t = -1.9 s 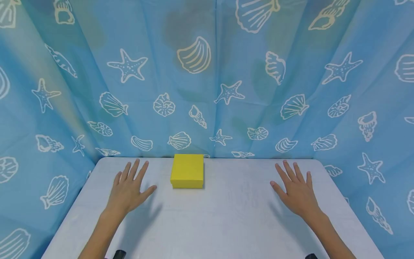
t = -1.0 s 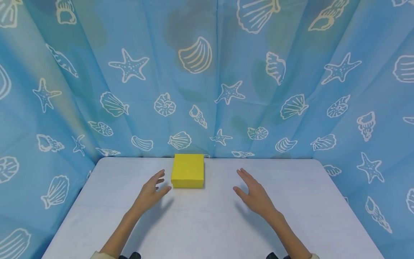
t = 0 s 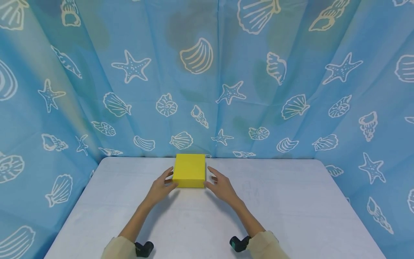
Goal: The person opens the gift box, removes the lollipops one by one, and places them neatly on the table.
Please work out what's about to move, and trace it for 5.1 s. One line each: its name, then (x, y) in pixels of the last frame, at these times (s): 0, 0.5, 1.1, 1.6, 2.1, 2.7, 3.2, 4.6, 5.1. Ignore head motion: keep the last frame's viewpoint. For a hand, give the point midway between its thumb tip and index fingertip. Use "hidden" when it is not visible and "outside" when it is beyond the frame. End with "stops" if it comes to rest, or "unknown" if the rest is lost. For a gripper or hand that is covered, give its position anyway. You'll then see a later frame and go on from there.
yellow box lid: (190, 168) (189, 167) (191, 168) (194, 170) (198, 173) (204, 177) (210, 180) (223, 190) (223, 191)
yellow gift box base: (190, 182) (189, 182) (191, 184) (194, 185) (198, 189) (204, 193) (210, 198) (226, 210) (226, 210)
left hand: (180, 173) (181, 172) (182, 173) (185, 174) (189, 177) (194, 181) (200, 185) (212, 194) (212, 195)
right hand: (209, 173) (206, 172) (207, 173) (210, 174) (214, 177) (220, 181) (226, 186) (240, 196) (240, 196)

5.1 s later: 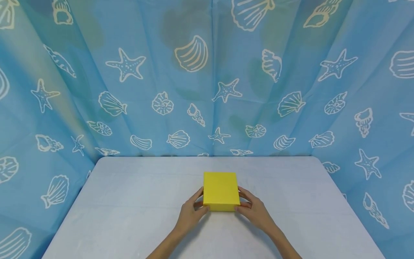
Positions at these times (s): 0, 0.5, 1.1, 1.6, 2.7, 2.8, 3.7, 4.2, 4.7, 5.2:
yellow box lid: (221, 189) (220, 189) (220, 189) (220, 188) (219, 184) (218, 183) (195, 178) (181, 177) (167, 179) (154, 180)
left hand: (210, 193) (209, 193) (210, 192) (209, 191) (209, 186) (207, 186) (185, 182) (172, 182) (159, 183) (147, 185)
right hand: (237, 194) (235, 194) (234, 192) (234, 191) (234, 187) (233, 186) (212, 180) (199, 179) (186, 179) (174, 181)

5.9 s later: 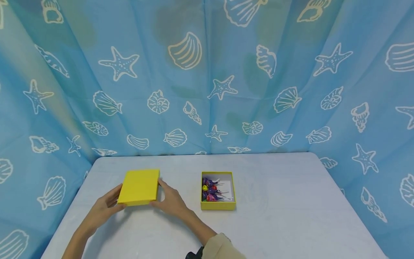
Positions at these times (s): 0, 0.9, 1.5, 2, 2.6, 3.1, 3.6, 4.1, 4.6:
left hand: (134, 190) (131, 195) (131, 197) (131, 197) (131, 194) (134, 186) (151, 183) (167, 184) (180, 185)
right hand: (160, 187) (157, 193) (158, 193) (158, 194) (160, 198) (162, 201) (176, 191) (193, 186) (206, 183)

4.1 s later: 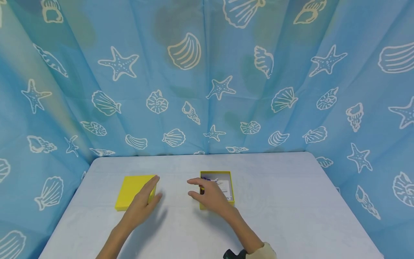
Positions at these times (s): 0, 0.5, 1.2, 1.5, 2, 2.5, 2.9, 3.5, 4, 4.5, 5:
purple lollipop: (208, 182) (208, 182) (208, 182) (208, 182) (208, 182) (208, 182) (208, 181) (209, 180) (207, 177) (212, 171) (227, 170)
left hand: (165, 183) (179, 184) (191, 185) (194, 183) (201, 183) (204, 181) stops
right hand: (191, 185) (205, 183) (213, 181) (213, 180) (213, 179) (211, 179) (211, 179) (210, 179) (210, 175) (215, 170) (229, 168)

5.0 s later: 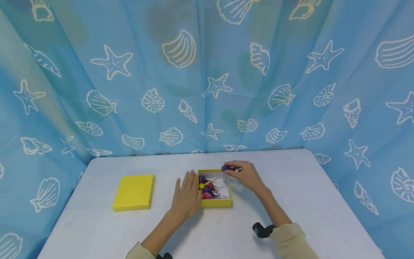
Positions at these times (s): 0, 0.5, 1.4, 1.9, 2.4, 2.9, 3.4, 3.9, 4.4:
purple lollipop: (224, 168) (243, 170) (252, 172) stops
right hand: (227, 167) (245, 168) (253, 170) (255, 170) (255, 170) (255, 170) (256, 170) (257, 169) (234, 165)

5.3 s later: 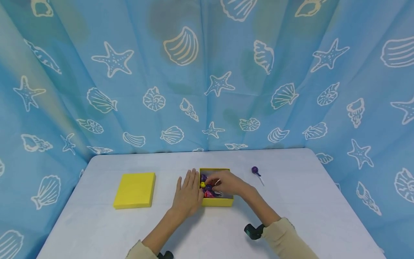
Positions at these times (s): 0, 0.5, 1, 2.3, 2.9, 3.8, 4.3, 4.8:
purple lollipop: (209, 188) (209, 188) (207, 186) (239, 162) (260, 164) (265, 167) (263, 168) (260, 168)
right hand: (211, 184) (210, 185) (210, 183) (241, 161) (261, 162) (266, 165) (264, 165) (262, 165)

